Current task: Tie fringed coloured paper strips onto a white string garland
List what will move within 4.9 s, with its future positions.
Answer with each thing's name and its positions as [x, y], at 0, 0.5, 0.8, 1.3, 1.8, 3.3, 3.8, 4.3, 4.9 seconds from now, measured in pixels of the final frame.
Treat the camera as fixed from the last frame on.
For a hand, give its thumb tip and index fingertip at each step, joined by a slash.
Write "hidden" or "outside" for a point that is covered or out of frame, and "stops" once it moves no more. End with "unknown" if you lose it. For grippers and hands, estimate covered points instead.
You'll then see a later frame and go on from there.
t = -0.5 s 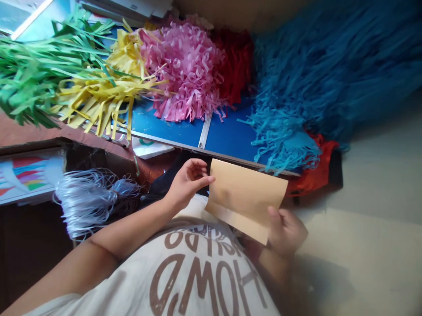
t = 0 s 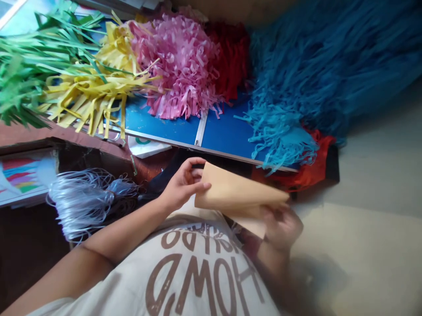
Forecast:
brown cardboard sheet: [239, 197] [239, 188] [233, 191] [235, 201] [233, 210] [229, 194] [228, 196] [213, 191] [210, 198]
left hand: [210, 184]/[204, 161] [207, 202]/[200, 157] [206, 197]/[200, 156] [205, 199]/[207, 178] [205, 196]/[203, 193] [209, 170]/[211, 167] [206, 173]/[206, 175] [205, 179]/[211, 179] [215, 176]/[215, 182]

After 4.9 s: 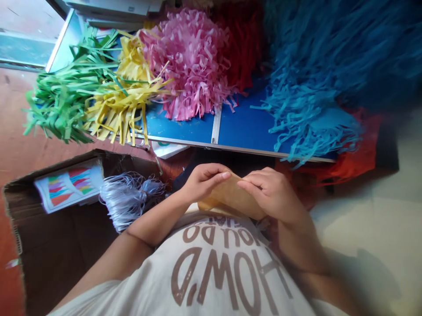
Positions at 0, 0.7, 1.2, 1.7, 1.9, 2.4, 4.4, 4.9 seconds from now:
brown cardboard sheet: [231, 197] [233, 186] [237, 187] [248, 202] [249, 212] [250, 205] hidden hidden
bundle of white strings: [128, 198] [128, 198] [128, 198] [128, 198] [128, 198] [128, 198] [128, 198] [114, 205]
left hand: [234, 175]/[235, 180] [216, 162]/[207, 174] [214, 163]/[211, 171] [243, 188]/[238, 167] [256, 192]/[249, 191] [243, 188]/[238, 187] [195, 173]/[195, 170] [156, 182]/[153, 177]
right hand: [239, 181]/[242, 190] [271, 182]/[271, 193] [274, 179]/[271, 187] [269, 189]/[267, 196] [264, 195]/[262, 201] [270, 196]/[267, 200] [260, 182]/[262, 168] [206, 185]/[205, 184]

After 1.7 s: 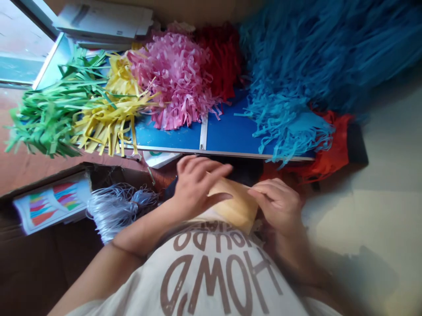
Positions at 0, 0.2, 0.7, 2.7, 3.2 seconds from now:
brown cardboard sheet: [234, 204] [235, 212] [236, 206] hidden hidden
bundle of white strings: [117, 210] [117, 210] [117, 210] [117, 210] [101, 220]
left hand: [228, 190]/[223, 171] [240, 193]/[235, 192] [228, 191]/[224, 190] [185, 180]/[186, 178] [147, 193]/[144, 188]
right hand: [252, 190]/[251, 196] [247, 195]/[247, 201] [254, 196]/[251, 200] [248, 185]/[250, 172] [196, 191]/[195, 190]

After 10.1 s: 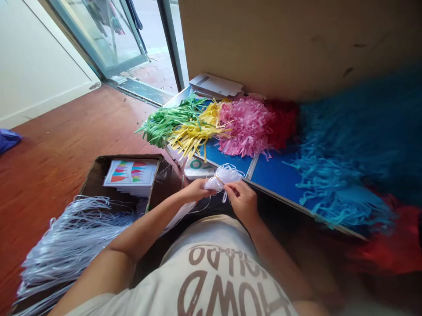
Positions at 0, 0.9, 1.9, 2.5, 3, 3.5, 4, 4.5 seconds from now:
bundle of white strings: [99, 233] [105, 233] [118, 233] [109, 229] stops
yellow rubber band: [220, 180] hidden [289, 196] [245, 188] [253, 211] [289, 204] [320, 100] hidden
left hand: [219, 193]/[213, 193] [239, 204]/[237, 178] [183, 167]/[179, 166] [218, 188]/[216, 189] [257, 191]/[250, 195] [229, 197]/[229, 205] unknown
right hand: [226, 187]/[225, 189] [257, 179]/[256, 184] [316, 190]/[308, 203] [252, 194]/[250, 199] [260, 207]/[261, 214] [300, 202]/[294, 202] [337, 90]/[333, 97] [314, 64]/[313, 61]

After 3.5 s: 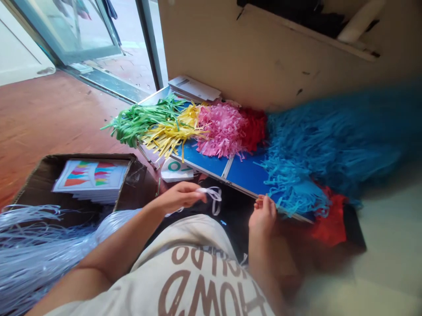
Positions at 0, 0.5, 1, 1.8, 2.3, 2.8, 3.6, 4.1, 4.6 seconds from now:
yellow rubber band: [257, 201] [276, 113] hidden hidden hidden hidden hidden hidden hidden
single white string: hidden hidden hidden hidden hidden hidden [187, 217] [222, 217] [230, 220]
right hand: [265, 198]/[261, 199] [286, 107]/[285, 112] [272, 85]/[271, 83] [222, 191]/[223, 182] [213, 196]/[218, 179] [208, 204]/[210, 193] unknown

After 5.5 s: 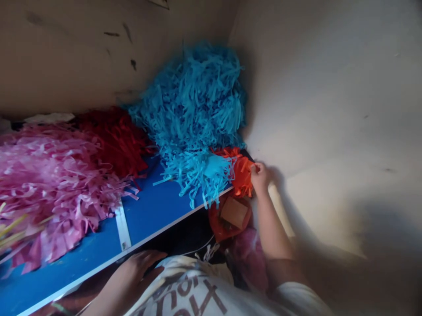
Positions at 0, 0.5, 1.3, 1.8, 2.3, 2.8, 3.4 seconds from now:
orange fringed paper strip: [243, 173] [257, 137] [211, 169] [218, 173] [158, 207] [55, 265] [62, 243]
bunch of orange fringed paper: [240, 176] [246, 156] [221, 176] [227, 176] [239, 166] [210, 201] [210, 201]
left hand: [164, 265]/[171, 258] [165, 253]/[172, 246] [212, 164]/[214, 171] [206, 172]/[200, 176] unknown
right hand: [254, 165]/[253, 164] [268, 118]/[267, 119] [224, 167]/[229, 168] [236, 157]/[238, 158] [255, 140]/[259, 142] [136, 241]/[128, 237] [96, 278]/[84, 280]

